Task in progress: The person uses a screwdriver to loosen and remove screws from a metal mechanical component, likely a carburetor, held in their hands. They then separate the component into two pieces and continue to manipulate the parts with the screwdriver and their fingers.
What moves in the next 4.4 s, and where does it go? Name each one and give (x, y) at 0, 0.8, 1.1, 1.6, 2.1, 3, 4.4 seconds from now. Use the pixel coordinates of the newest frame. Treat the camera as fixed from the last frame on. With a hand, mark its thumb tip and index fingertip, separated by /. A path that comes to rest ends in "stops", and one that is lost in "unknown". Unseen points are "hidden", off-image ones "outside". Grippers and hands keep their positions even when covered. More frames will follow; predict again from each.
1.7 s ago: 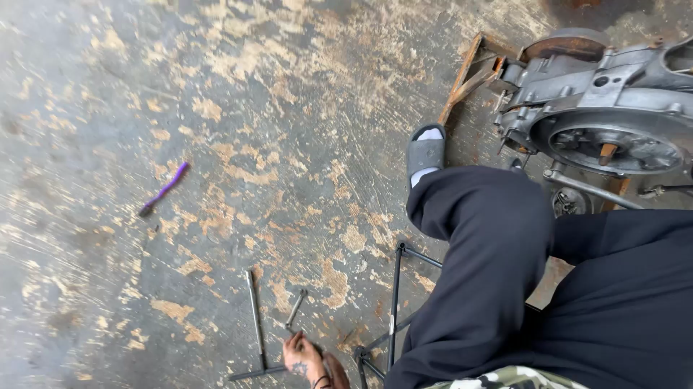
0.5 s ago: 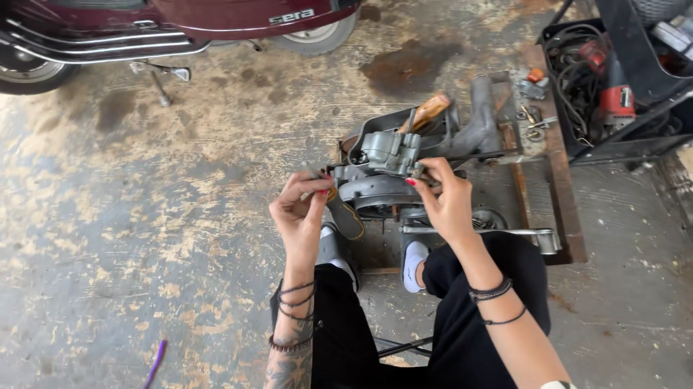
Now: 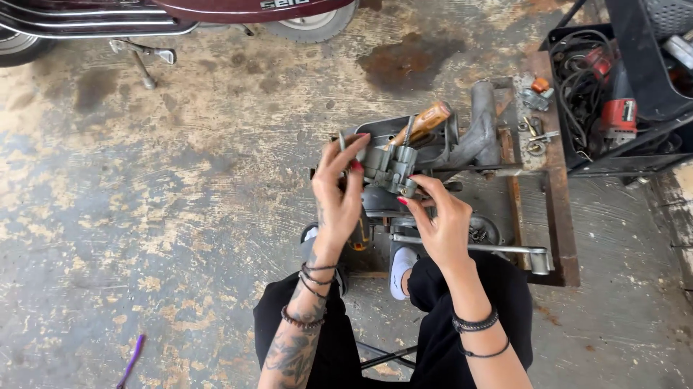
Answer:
grey and yellow screwdriver: (356, 225) (345, 188) (347, 197) (348, 237) (492, 282) (525, 148) (443, 194)
grey metal carburetor: (388, 169) (384, 169) (387, 168) (386, 171) (379, 172) (374, 164) (385, 171)
left hand: (353, 168)/(367, 140) (377, 195)/(372, 145) (384, 190)/(372, 143) (383, 193)/(373, 145) (375, 192)/(365, 148) (375, 185)/(366, 140) (390, 196)/(378, 146)
right hand: (404, 196)/(409, 181) (416, 199)/(431, 179) (354, 259)/(357, 247) (343, 255)/(343, 243) (550, 314)/(540, 276) (575, 160)/(592, 91) (505, 216)/(476, 177)

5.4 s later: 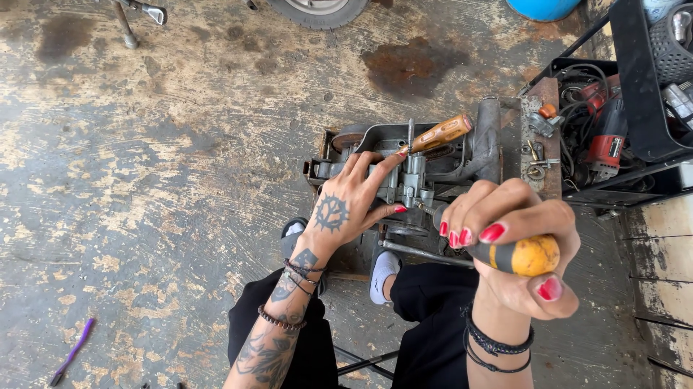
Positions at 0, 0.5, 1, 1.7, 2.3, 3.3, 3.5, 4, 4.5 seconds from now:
grey and yellow screwdriver: (493, 250) (490, 233) (494, 227) (499, 226) (494, 228) (497, 224) (484, 220) stops
right hand: (545, 283)/(497, 239) (565, 275)/(504, 228) (561, 276)/(527, 214) (530, 256)/(557, 209) (517, 269)/(551, 211) (522, 259)/(546, 204) (550, 257)/(512, 198) (547, 259)/(511, 196) (552, 260)/(513, 202)

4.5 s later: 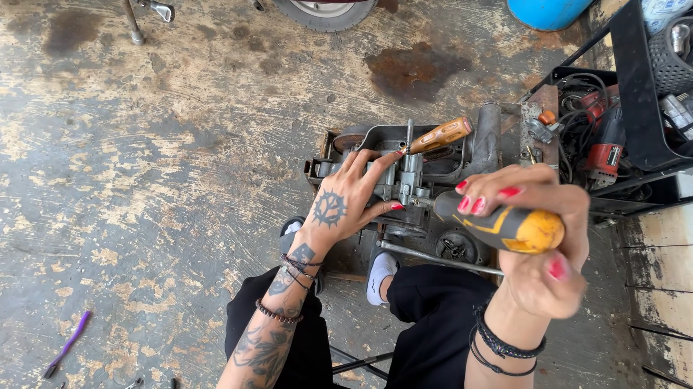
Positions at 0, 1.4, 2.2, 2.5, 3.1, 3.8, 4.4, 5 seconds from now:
grey and yellow screwdriver: (487, 220) (483, 223) (508, 217) (499, 218) (494, 217) (490, 219) (491, 218) (481, 221)
right hand: (550, 259)/(513, 203) (528, 272)/(505, 193) (584, 251)/(568, 207) (579, 249)/(554, 205) (571, 249)/(547, 206) (564, 251)/(538, 212) (565, 250)/(540, 209) (510, 259)/(551, 203)

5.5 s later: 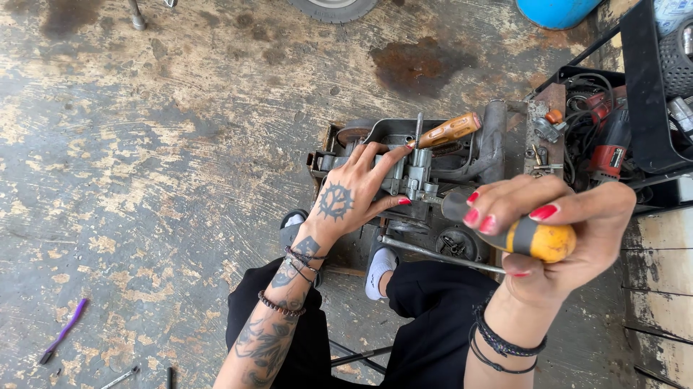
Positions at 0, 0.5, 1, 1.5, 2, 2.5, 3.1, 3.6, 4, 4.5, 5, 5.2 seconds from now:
grey and yellow screwdriver: (497, 224) (483, 233) (505, 223) (498, 250) (573, 246) (501, 308) (443, 316) (432, 311) (432, 310) (426, 312) (429, 304) (427, 305)
grey metal carburetor: (409, 174) (410, 173) (409, 175) (404, 171) (406, 181) (410, 192) (407, 202) stops
left hand: (411, 199)/(408, 146) (411, 199)/(408, 146) (411, 200)/(409, 143) (416, 194)/(408, 156) (401, 201)/(414, 169) (420, 217)/(415, 184) (423, 206)/(423, 171) (418, 200)/(420, 177) (414, 198)/(421, 180) (408, 190)/(415, 184) stops
right hand: (516, 263)/(555, 211) (472, 269)/(521, 221) (577, 257)/(559, 227) (523, 305)/(530, 272) (621, 284)/(603, 256) (518, 352)/(498, 306) (438, 341)/(446, 310) (443, 328)/(432, 311) (434, 329)/(437, 313) (431, 319)/(418, 308) (427, 317)/(431, 308) (435, 311)/(419, 304)

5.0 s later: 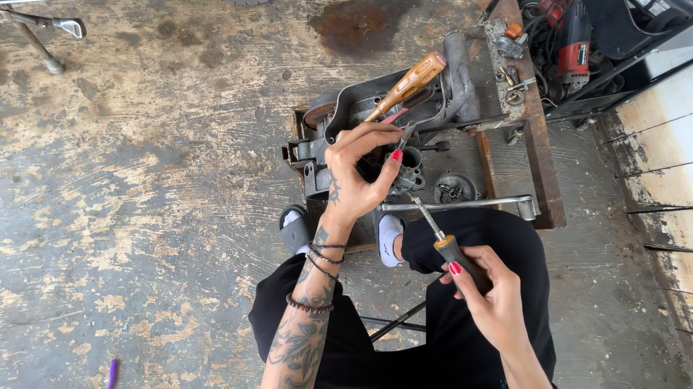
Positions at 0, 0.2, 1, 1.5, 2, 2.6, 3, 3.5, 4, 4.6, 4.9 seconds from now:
right hand: (452, 268)/(454, 258) (459, 260)/(441, 258) (435, 263)/(433, 247) (457, 282)/(469, 253) (453, 274)/(463, 250) (459, 273)/(467, 248) (463, 271)/(457, 250) (460, 266)/(467, 259) (454, 264)/(463, 257) (462, 255)/(457, 253) (445, 267)/(465, 255)

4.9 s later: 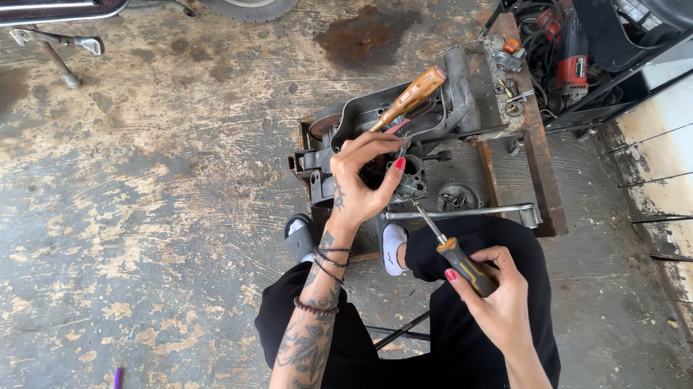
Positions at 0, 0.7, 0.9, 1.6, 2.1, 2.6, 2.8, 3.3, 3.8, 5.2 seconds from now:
right hand: (451, 275)/(470, 263) (470, 261)/(460, 258) (454, 272)/(466, 261) (460, 270)/(476, 258) (458, 272)/(471, 258) (471, 263)/(465, 258) (451, 275)/(473, 262) (455, 274)/(470, 263) (459, 276)/(479, 268) (451, 279)/(473, 266)

